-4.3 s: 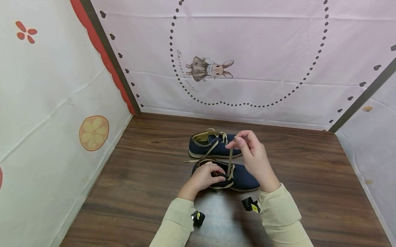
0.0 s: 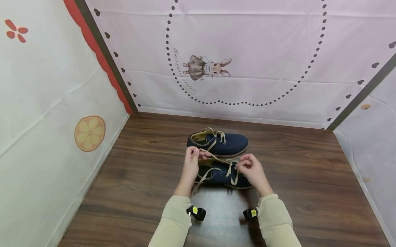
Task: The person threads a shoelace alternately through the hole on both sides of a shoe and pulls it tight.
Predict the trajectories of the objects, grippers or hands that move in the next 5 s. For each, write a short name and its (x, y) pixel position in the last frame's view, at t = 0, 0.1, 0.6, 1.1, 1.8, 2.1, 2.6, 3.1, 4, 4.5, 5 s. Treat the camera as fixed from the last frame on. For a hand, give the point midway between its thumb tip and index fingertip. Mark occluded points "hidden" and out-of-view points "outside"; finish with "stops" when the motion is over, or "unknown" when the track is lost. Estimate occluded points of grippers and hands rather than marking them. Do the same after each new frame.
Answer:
beige shoelace: (224, 163) (224, 163) (220, 163) (217, 167) (221, 167) stops
left hand: (190, 149) (190, 149) (175, 146) (178, 148) (205, 164) (207, 162) (209, 163) (210, 163) (210, 166) stops
right hand: (229, 162) (227, 158) (225, 160) (224, 159) (221, 166) (217, 171) (215, 173) (215, 175) (215, 175) (215, 174) (213, 180)

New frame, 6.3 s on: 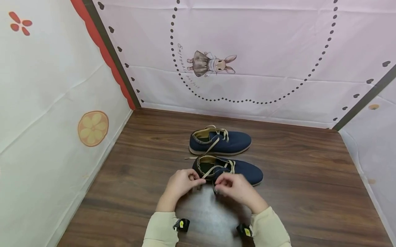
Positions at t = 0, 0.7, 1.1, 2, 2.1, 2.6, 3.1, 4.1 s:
beige shoelace: (218, 169) (223, 174) (229, 170) (223, 172) (223, 172) (223, 172) (223, 172) (225, 166)
left hand: (194, 179) (214, 169) (212, 158) (213, 155) (213, 155) (213, 156) (213, 156) (194, 143)
right hand: (208, 185) (218, 162) (231, 152) (217, 162) (217, 162) (216, 161) (216, 161) (222, 168)

